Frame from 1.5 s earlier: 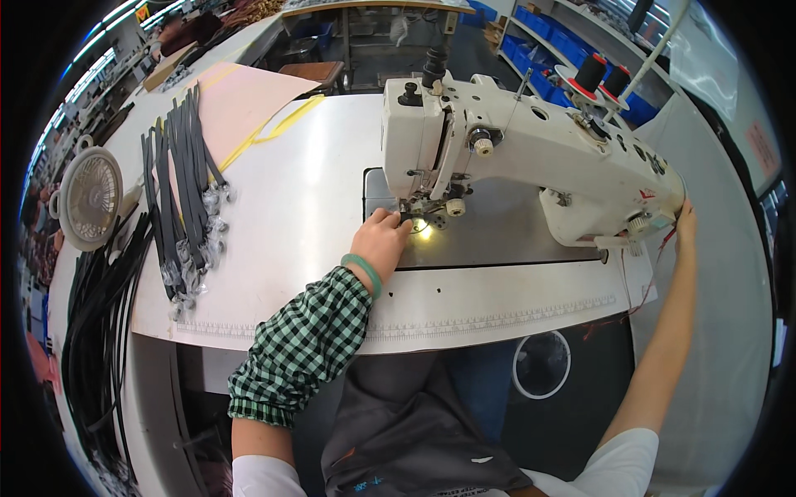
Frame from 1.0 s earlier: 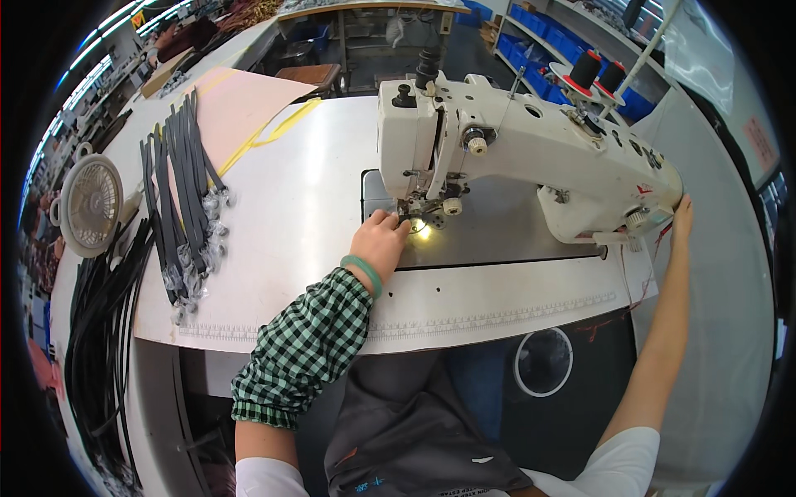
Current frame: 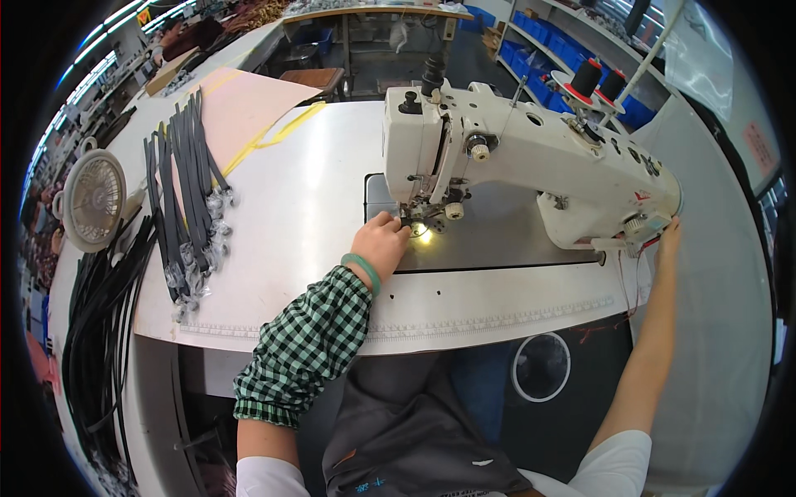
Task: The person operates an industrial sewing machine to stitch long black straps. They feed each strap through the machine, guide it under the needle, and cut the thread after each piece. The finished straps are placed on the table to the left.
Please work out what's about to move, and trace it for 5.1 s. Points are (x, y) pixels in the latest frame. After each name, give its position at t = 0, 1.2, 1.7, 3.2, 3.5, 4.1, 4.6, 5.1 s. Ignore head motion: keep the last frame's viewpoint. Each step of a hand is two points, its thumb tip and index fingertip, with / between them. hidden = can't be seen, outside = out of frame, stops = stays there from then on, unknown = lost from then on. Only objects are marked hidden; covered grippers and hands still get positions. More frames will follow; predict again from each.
long black strap with wrapped end: hidden (392, 194) (379, 141) (388, 130) hidden hidden hidden hidden
long black strap with wrapped end: hidden hidden hidden (395, 366) (397, 343) (388, 337) (404, 333) (396, 338)
thread snips on red cord: hidden hidden hidden hidden hidden (664, 263) (683, 177) (682, 172)
left hand: (398, 241)/(403, 232) (385, 226)/(389, 216) (374, 206)/(373, 190) (333, 245)/(345, 233) (374, 264)/(382, 230) (393, 254)/(397, 232) (394, 253)/(407, 234) (395, 254)/(412, 237)
right hand: (675, 215)/(667, 214) (685, 200)/(683, 202) (670, 217)/(664, 212) (395, 388)/(394, 398) (401, 376)/(395, 374) (659, 245)/(652, 237) (678, 171)/(678, 178) (676, 170)/(676, 176)

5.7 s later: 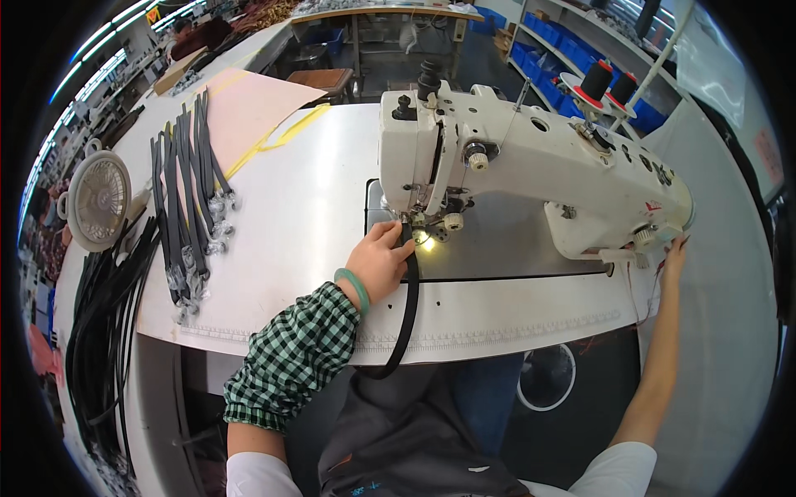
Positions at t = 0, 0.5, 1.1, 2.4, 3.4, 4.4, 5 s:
thread snips on red cord: (684, 240) (688, 224) (681, 239) hidden hidden (676, 239) (523, 313)
left hand: (395, 261)/(412, 242) (393, 261)/(409, 242) (393, 260)/(410, 239) (389, 259)/(406, 240) (386, 256)/(402, 238) (396, 256)/(412, 239) (394, 268)/(404, 259)
right hand: (681, 230)/(680, 228) (685, 215)/(680, 217) (678, 227)/(673, 231) (688, 183)/(687, 183) (682, 187)/(678, 197) (678, 230)/(668, 225) (513, 291)/(502, 280)

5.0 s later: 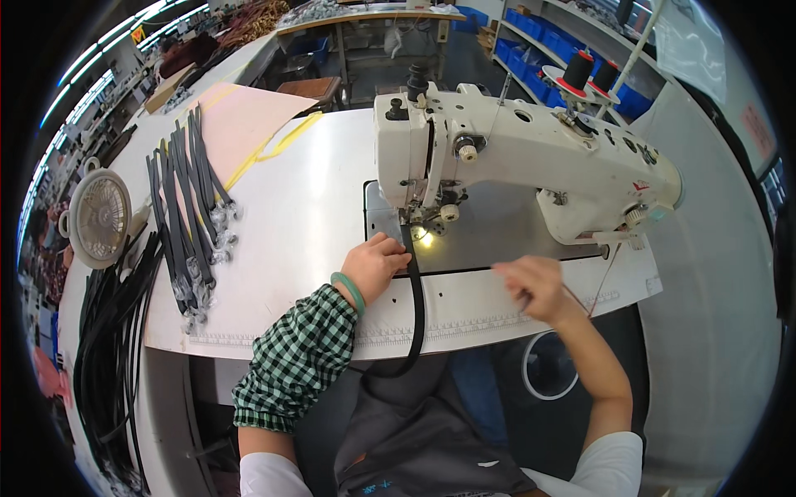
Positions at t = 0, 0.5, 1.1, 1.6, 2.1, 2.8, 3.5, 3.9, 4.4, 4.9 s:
long black strap with wrapped end: hidden hidden hidden (371, 124) (351, 161) (341, 161) (198, 153) hidden hidden hidden
long black strap with wrapped end: (417, 344) (421, 346) (426, 319) (420, 314) (416, 331) (423, 338) (431, 322) (432, 316) (435, 304) (440, 309)
thread snips on red cord: (524, 301) (438, 325) (454, 322) (464, 288) (453, 300) (438, 316) (442, 312) (443, 306) stops
left hand: (396, 266)/(406, 257) (391, 261)/(402, 246) (391, 177)/(372, 154) (373, 160)/(370, 150) (360, 257)/(356, 231) (356, 255)/(351, 230) (109, 263)/(108, 249) (82, 418)/(86, 407) (407, 264)/(409, 251) (419, 262)/(421, 240)
right hand: (513, 281)/(501, 270) (423, 321)/(413, 307) (432, 319)/(418, 300) (444, 291)/(441, 273) (413, 241)/(410, 233) (420, 308)/(412, 296) (423, 304)/(419, 292) (425, 298)/(420, 289) (421, 311)/(422, 297) (423, 304)/(425, 293)

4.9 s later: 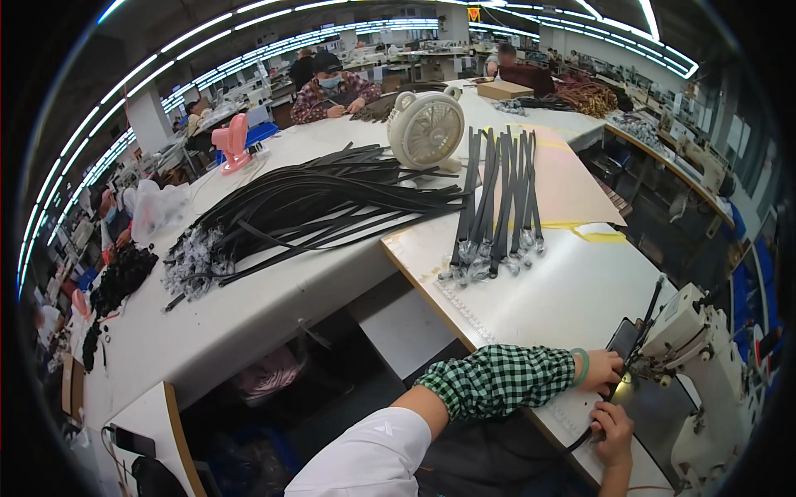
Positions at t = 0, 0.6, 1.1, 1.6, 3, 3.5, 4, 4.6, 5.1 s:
long black strap with wrapped end: (588, 434) (616, 384) (600, 406) (595, 410) (596, 417) (594, 417) (597, 409) (598, 408) (605, 404)
thread snips on red cord: (598, 436) hidden hidden hidden (613, 417) (611, 418) (613, 417) (610, 423) (610, 429)
right hand: (590, 421)/(597, 415) (602, 416)/(600, 413) (610, 405)/(610, 398) (613, 406)/(611, 398) (617, 412)/(613, 400) (614, 413)/(611, 400) (613, 411)/(614, 399) (614, 414)/(612, 404) (613, 425)/(611, 413)

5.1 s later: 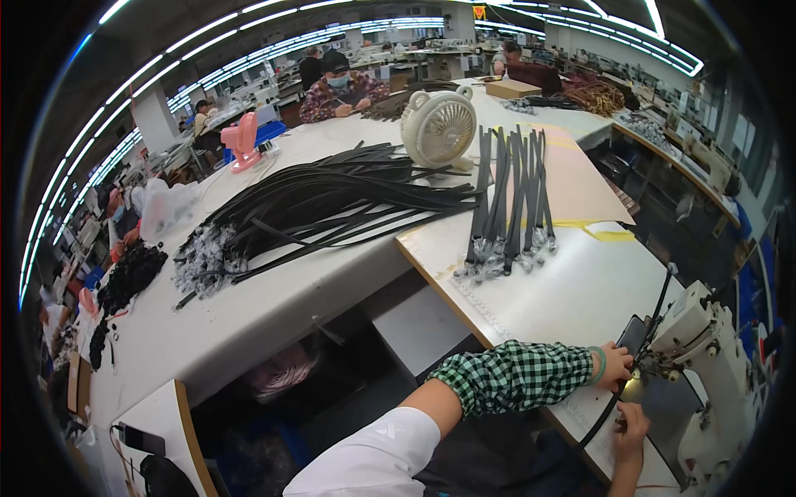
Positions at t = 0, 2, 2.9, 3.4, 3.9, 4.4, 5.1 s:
long black strap with wrapped end: (614, 400) (616, 386) (620, 380) (623, 377) (619, 375) (626, 367) hidden
thread snips on red cord: (619, 425) (592, 432) (591, 432) (592, 430) (591, 431) (594, 437) hidden
right hand: (622, 421)/(621, 408) (592, 420)/(598, 416) (591, 422)/(598, 414) (593, 421)/(598, 414) (592, 422)/(598, 414) (596, 428)/(603, 421) (708, 449)/(709, 443)

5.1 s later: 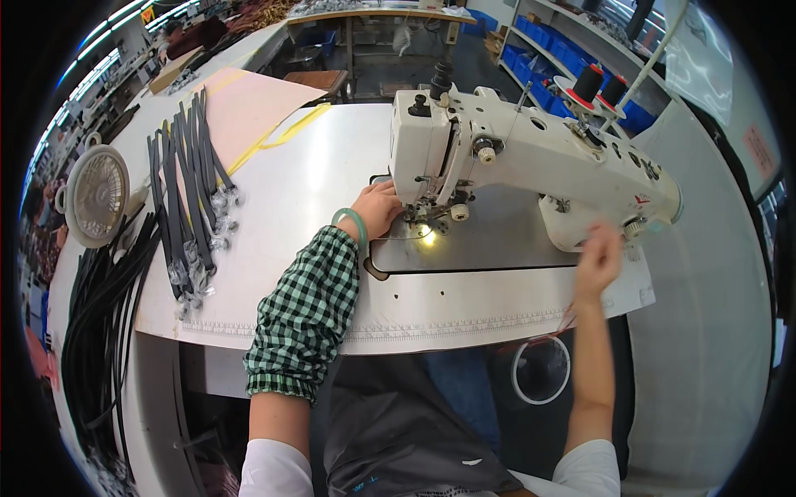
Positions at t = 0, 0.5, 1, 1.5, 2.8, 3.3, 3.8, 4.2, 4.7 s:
long black strap with wrapped end: hidden hidden (350, 151) (350, 152) (347, 148) (342, 148) (343, 150) (340, 175) (362, 174)
left hand: (399, 208)/(405, 202) (402, 208)/(407, 201) (399, 227)/(397, 222) (399, 228)/(398, 222) (400, 223)/(399, 218) (395, 220)/(394, 217) (395, 218)/(384, 213) (417, 265)/(415, 263) (423, 272)/(419, 263)
right hand: (597, 232)/(593, 226) (683, 210)/(675, 215) (682, 213)/(675, 214) (682, 208)/(677, 213) (680, 211)/(672, 217) (678, 195)/(675, 203) (669, 225)/(661, 218) (671, 228)/(664, 226) (599, 254)/(594, 252)

